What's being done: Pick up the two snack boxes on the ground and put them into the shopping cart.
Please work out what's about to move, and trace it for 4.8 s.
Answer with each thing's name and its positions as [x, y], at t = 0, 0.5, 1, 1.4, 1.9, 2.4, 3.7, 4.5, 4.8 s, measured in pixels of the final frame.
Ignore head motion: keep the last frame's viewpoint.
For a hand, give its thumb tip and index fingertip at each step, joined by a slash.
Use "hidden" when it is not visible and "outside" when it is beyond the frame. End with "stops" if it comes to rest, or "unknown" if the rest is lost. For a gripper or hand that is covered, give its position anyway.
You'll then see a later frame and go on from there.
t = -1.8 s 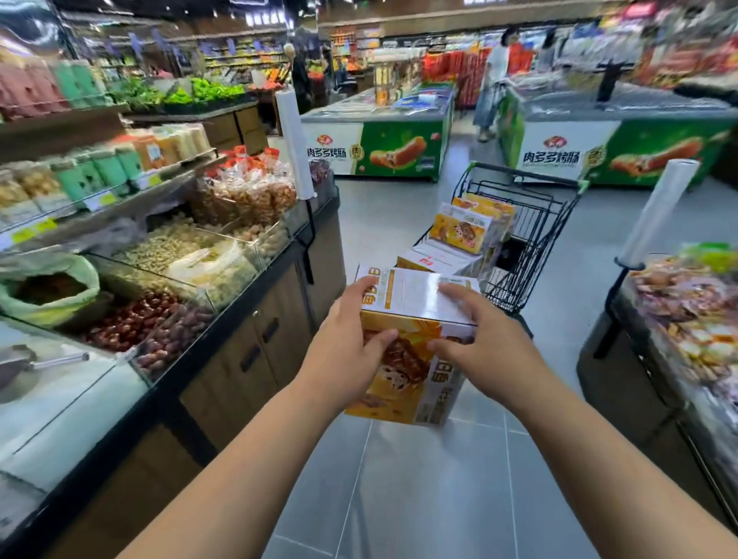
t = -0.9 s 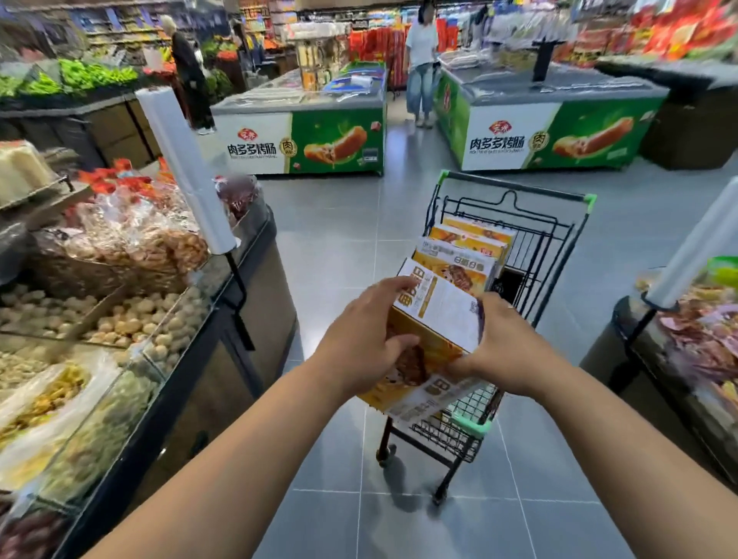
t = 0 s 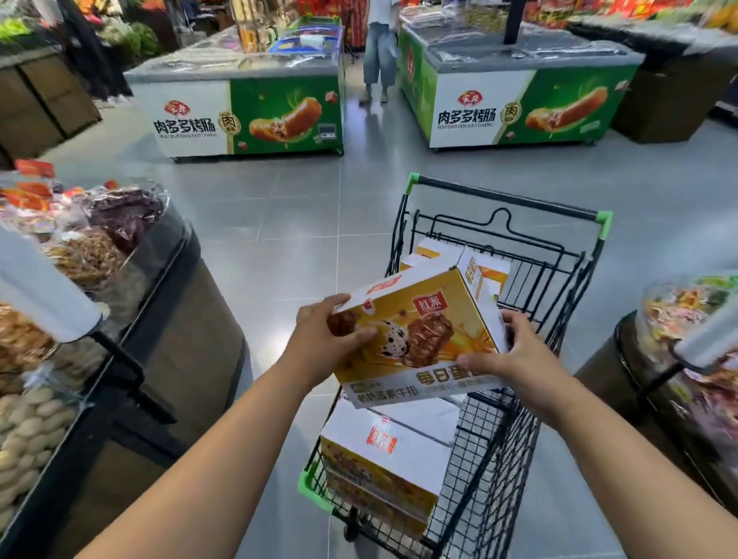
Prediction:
yellow and white snack box: [417, 337] [410, 309] [405, 313] [412, 329] [409, 339] [417, 351] hidden hidden hidden
left hand: [379, 330]/[352, 295] [387, 309]/[371, 273] [386, 304]/[384, 283] [387, 323]/[393, 304] [389, 338]/[391, 310] [428, 348]/[437, 312] unknown
right hand: [460, 369]/[484, 312] [420, 332]/[473, 275] [434, 339]/[465, 308] [450, 359]/[473, 329] [446, 365]/[473, 337] [480, 411]/[530, 379] unknown

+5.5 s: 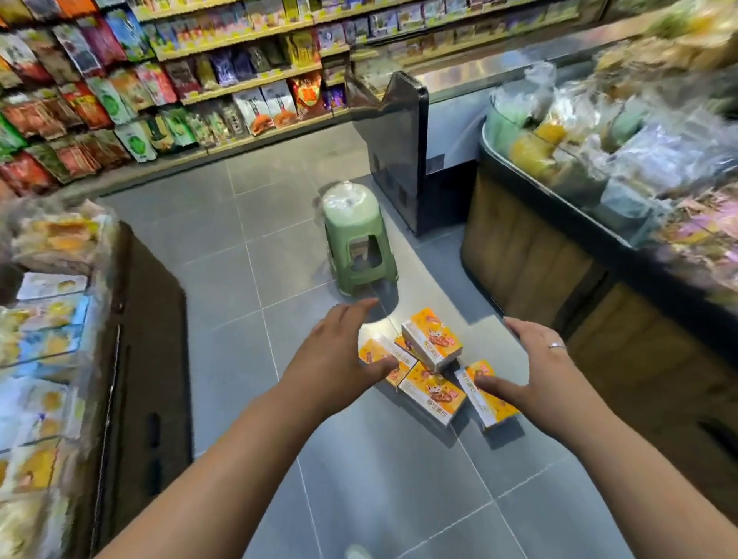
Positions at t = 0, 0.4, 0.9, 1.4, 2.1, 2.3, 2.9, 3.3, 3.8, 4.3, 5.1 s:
yellow and white snack box: [431, 338] [431, 338] [431, 338] [431, 338] [434, 334] [432, 321] [419, 242] [421, 158] [460, 22] outside hidden
left hand: [396, 352]/[377, 287] [400, 264]/[394, 229] [421, 241]/[420, 221] [417, 284]/[417, 268] [415, 335]/[420, 312] [416, 322]/[417, 300] [404, 245]/[407, 214] [402, 166]/[405, 123] [439, 39]/outside outside unknown
right hand: [470, 373]/[501, 312] [449, 299]/[476, 266] [438, 258]/[459, 242] [432, 312]/[458, 302] [425, 347]/[452, 333] [425, 336]/[452, 318] [416, 262]/[446, 228] [419, 187]/[456, 135] [459, 64]/outside outside unknown

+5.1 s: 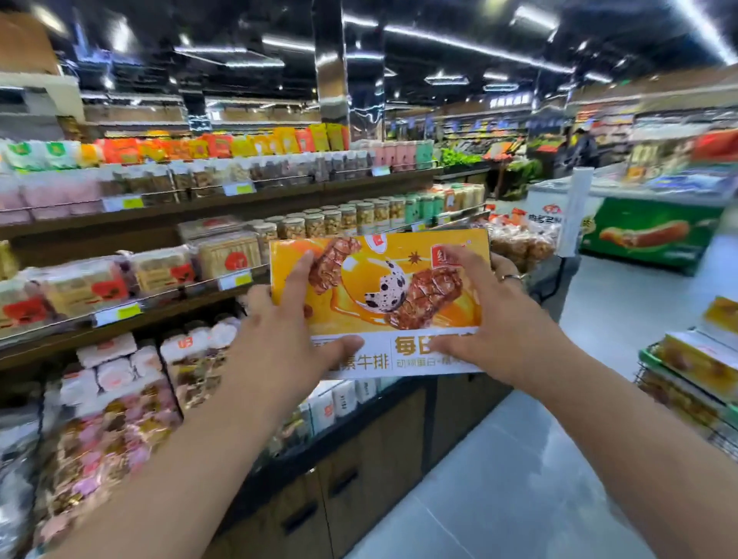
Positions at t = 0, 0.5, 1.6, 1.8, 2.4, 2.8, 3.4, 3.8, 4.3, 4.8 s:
yellow and white snack box: [381, 302] [535, 305] [667, 291] [672, 296] [723, 312] outside [737, 338] [731, 342] [715, 333] [715, 333]
left hand: [363, 334]/[304, 244] [520, 316]/[488, 237] [647, 277]/[636, 231] [654, 267]/[644, 227] [707, 270]/[702, 251] [726, 281]/[720, 268] [713, 303]/[714, 293] [702, 308]/[710, 297] outside outside
right hand: [426, 345]/[443, 243] [575, 336]/[616, 256] [684, 287]/outside [687, 286]/outside outside outside outside outside outside outside

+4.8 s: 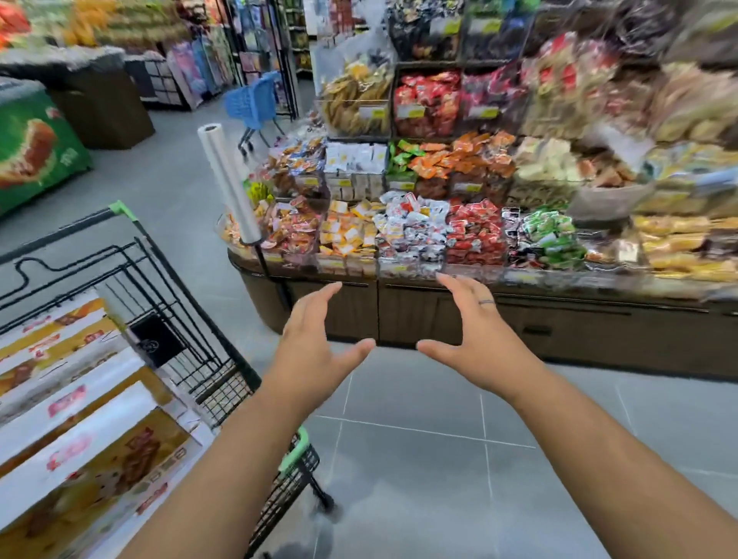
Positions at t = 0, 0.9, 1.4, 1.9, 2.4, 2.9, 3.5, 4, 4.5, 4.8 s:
left hand: [372, 336]/[341, 276] outside outside outside unknown
right hand: [416, 341]/[436, 270] outside outside unknown

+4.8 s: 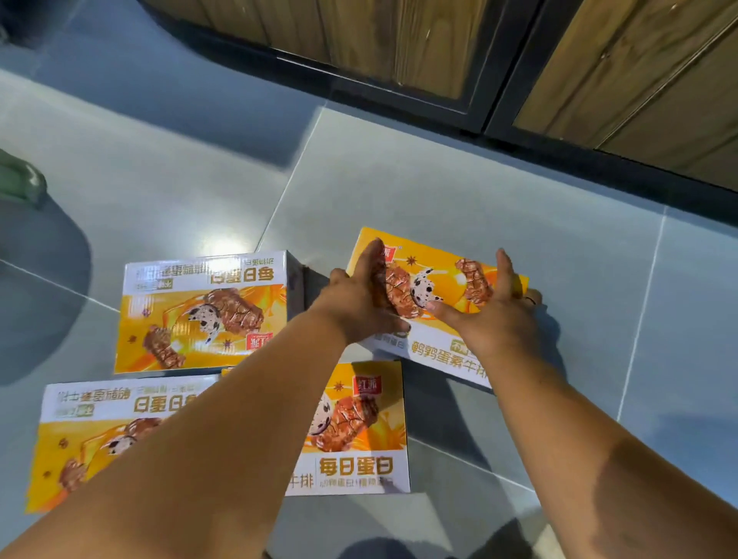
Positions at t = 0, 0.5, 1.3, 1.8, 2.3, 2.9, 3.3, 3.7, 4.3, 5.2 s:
yellow and white snack box: [436, 305] [443, 230] hidden hidden hidden hidden hidden hidden hidden hidden
left hand: [407, 326]/[373, 237] [414, 258]/[357, 145] unknown
right hand: [433, 300]/[508, 246] [438, 225]/[530, 145] unknown

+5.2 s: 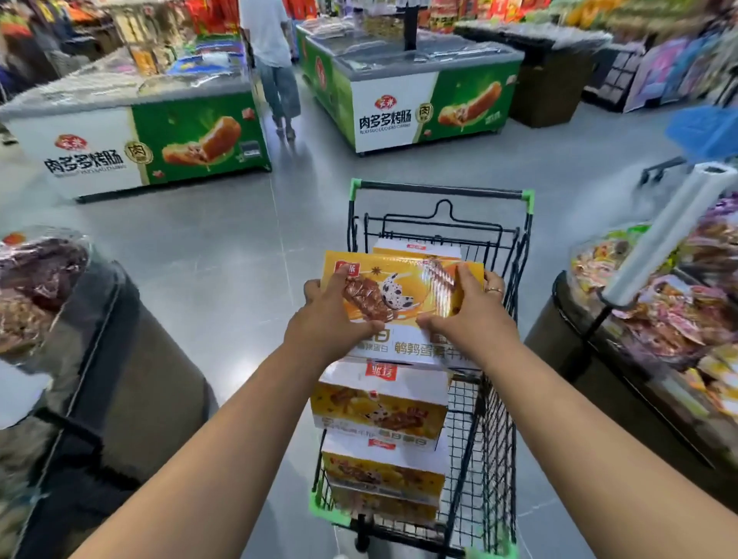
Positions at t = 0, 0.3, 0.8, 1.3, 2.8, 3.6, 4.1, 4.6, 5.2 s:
yellow and white snack box: [401, 307] [389, 294] [392, 286] [399, 296] hidden hidden hidden hidden hidden
left hand: [384, 321]/[342, 264] [378, 310]/[352, 265] [393, 297]/[376, 263] [580, 357]/[568, 295] unknown
right hand: [420, 317]/[464, 259] [405, 306]/[445, 268] [422, 304]/[455, 286] [614, 380]/[673, 357] unknown

